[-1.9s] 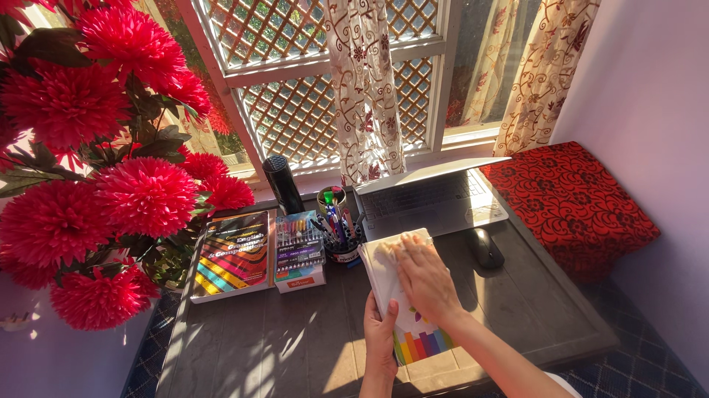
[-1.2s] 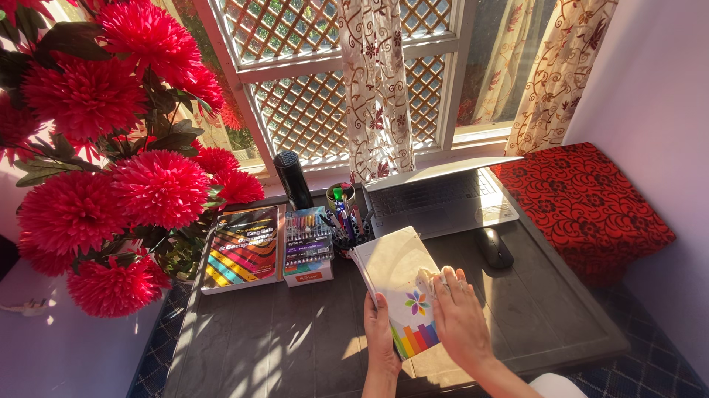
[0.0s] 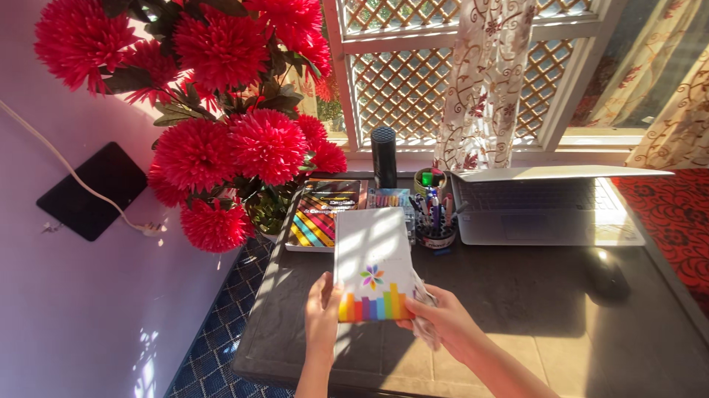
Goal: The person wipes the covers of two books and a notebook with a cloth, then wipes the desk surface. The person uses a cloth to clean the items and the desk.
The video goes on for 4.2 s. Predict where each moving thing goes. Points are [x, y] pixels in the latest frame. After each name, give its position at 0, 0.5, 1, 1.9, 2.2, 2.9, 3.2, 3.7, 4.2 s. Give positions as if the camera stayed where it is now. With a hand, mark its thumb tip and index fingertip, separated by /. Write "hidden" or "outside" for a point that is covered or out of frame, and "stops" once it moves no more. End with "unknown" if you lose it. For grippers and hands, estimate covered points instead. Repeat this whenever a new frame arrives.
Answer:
white notebook with rainbow cover: [373, 265] [318, 219] [318, 213] [325, 212] stops
small whitish wiping cloth: [424, 313] [344, 249] [341, 253] [519, 304] [522, 308] [522, 302] [511, 298] [528, 288] [527, 285]
small yellow highlighter: hidden [450, 314] [450, 314] [468, 324] [469, 322] [497, 290] [499, 285] [463, 264] hidden
left hand: [338, 283]/[327, 273] [302, 249]/[287, 236] [298, 246]/[287, 234] [468, 336]/[449, 320] [465, 329]/[456, 325] [492, 289]/[492, 288] [498, 292]/[498, 291] [454, 268]/[453, 265] [436, 252]/[438, 251]
right hand: [409, 299]/[401, 295] [338, 235]/[338, 237] [334, 244]/[340, 237] [543, 284]/[522, 296] [541, 284]/[518, 294] [531, 279]/[520, 278] [506, 286]/[498, 286] [538, 268]/[532, 275] [536, 266]/[529, 268]

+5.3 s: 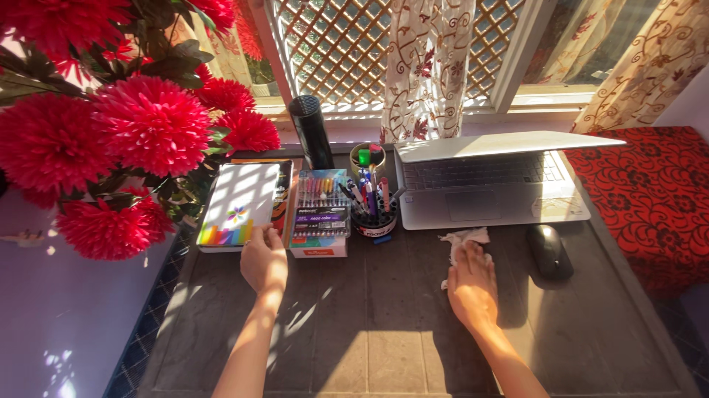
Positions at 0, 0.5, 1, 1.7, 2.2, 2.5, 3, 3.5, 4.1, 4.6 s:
small whitish wiping cloth: [464, 248] [350, 353] [501, 333] [339, 277] [265, 339] [283, 278] [233, 371] [469, 267] [424, 305] [398, 300]
left hand: [272, 229]/[270, 227] [329, 281]/[330, 277] [257, 352]/[252, 345] [243, 358]/[232, 342] [219, 353]/[203, 334] [214, 349]/[192, 330] [216, 352]/[183, 334] [348, 334]/[324, 302] [388, 339]/[373, 313] [389, 340]/[371, 309]
right hand: [454, 269]/[462, 247] [346, 386]/[332, 357] [475, 389]/[478, 373] [328, 317]/[322, 295] [331, 341]/[294, 336] [287, 310]/[280, 281] [273, 380]/[239, 374] [493, 313]/[486, 299] [430, 332]/[413, 305] [417, 332]/[401, 311]

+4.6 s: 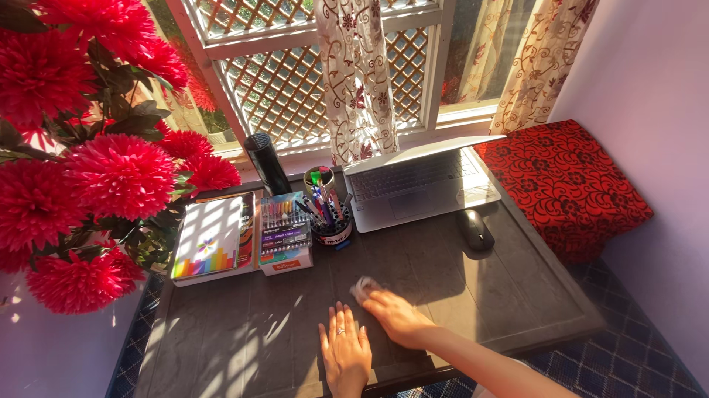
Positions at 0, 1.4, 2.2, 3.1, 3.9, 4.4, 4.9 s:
small whitish wiping cloth: [364, 290] [420, 308] [442, 298] [341, 272] [442, 300] [416, 270] [292, 322]
left hand: [362, 327]/[344, 304] [372, 329]/[347, 305] [364, 327]/[348, 306] [353, 326]/[335, 301] [354, 331]/[342, 308] [341, 331]/[334, 309] [229, 370]/[195, 357]
right hand: [385, 313]/[368, 299] [415, 355]/[413, 322] [426, 338]/[427, 306] [352, 298]/[339, 277] [431, 341]/[434, 315] [436, 298]/[420, 282] [301, 356]/[280, 337]

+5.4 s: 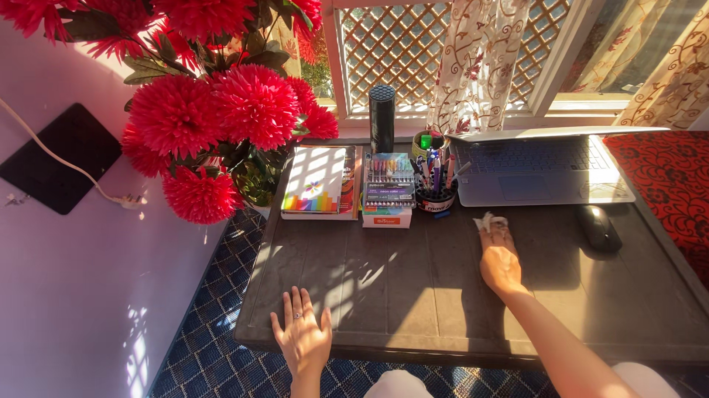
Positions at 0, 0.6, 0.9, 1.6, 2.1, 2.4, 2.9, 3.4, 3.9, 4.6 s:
small whitish wiping cloth: [491, 226] [326, 246] [328, 234] [425, 268] [445, 289] [440, 305] [623, 275] [549, 278] [518, 262] [505, 232]
left hand: [324, 310]/[301, 291] [325, 311]/[306, 290] [325, 314]/[304, 292] [317, 314]/[304, 293] [314, 316]/[301, 294] [315, 317]/[301, 297] [342, 302]/[326, 282] [456, 298]/[433, 275] [463, 302]/[435, 276] [464, 301]/[435, 275]
right hand: [488, 251]/[480, 220] [322, 277]/[311, 253] [328, 260]/[315, 245] [451, 305]/[423, 280] [445, 335]/[434, 300] [470, 342]/[437, 318] [608, 314]/[612, 304] [556, 278]/[557, 267] [506, 270]/[508, 263] [504, 253]/[498, 231]

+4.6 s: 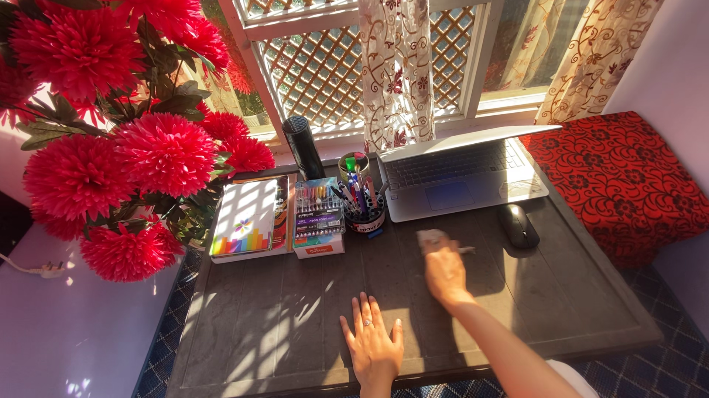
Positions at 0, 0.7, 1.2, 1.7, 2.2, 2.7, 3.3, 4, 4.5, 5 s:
small whitish wiping cloth: [435, 241] [426, 229] [480, 272] [532, 301] [487, 229] [494, 257] [578, 236] [601, 278] [413, 314] [413, 307]
left hand: [397, 321]/[367, 297] [398, 323]/[369, 298] [397, 322]/[369, 297] [397, 324]/[368, 300] [397, 323]/[368, 300] [395, 324]/[366, 301] [396, 323]/[366, 300] [394, 324]/[365, 301] [398, 325]/[375, 296] [407, 323]/[399, 298]
right hand: [437, 262]/[429, 241] [422, 245]/[419, 232] [488, 292]/[481, 279] [517, 325]/[525, 309] [476, 246]/[484, 231] [488, 281]/[489, 266] [573, 251]/[570, 235] [576, 294]/[589, 276] [420, 341]/[414, 318] [443, 283]/[442, 272]

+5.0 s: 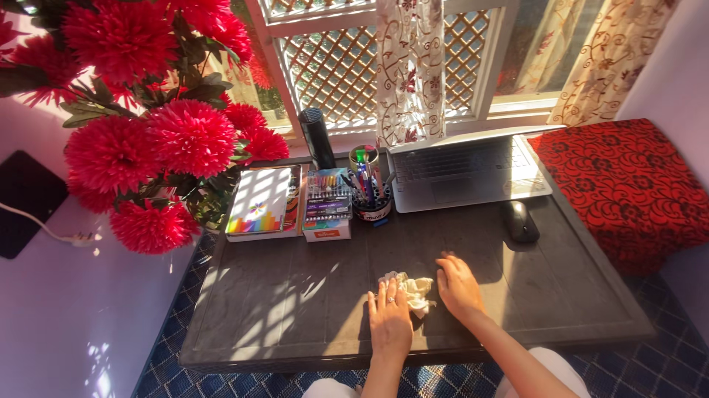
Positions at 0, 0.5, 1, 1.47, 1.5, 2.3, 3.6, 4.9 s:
small whitish wiping cloth: [410, 292] [318, 276] [389, 281] [220, 289] [224, 283] [288, 310] [422, 277] [485, 242]
left hand: [404, 307]/[398, 283] [336, 286]/[319, 283] [382, 297]/[395, 281] [234, 304]/[232, 281] [236, 304]/[234, 281] [278, 330]/[286, 310] [418, 284]/[405, 269] [436, 324]/[393, 284]
right hand: [440, 272]/[440, 262] [437, 277]/[448, 258] [437, 277]/[448, 256] [436, 277]/[448, 256] [436, 277]/[447, 256] [436, 278]/[448, 257] [429, 296]/[426, 279] [483, 257]/[484, 254]

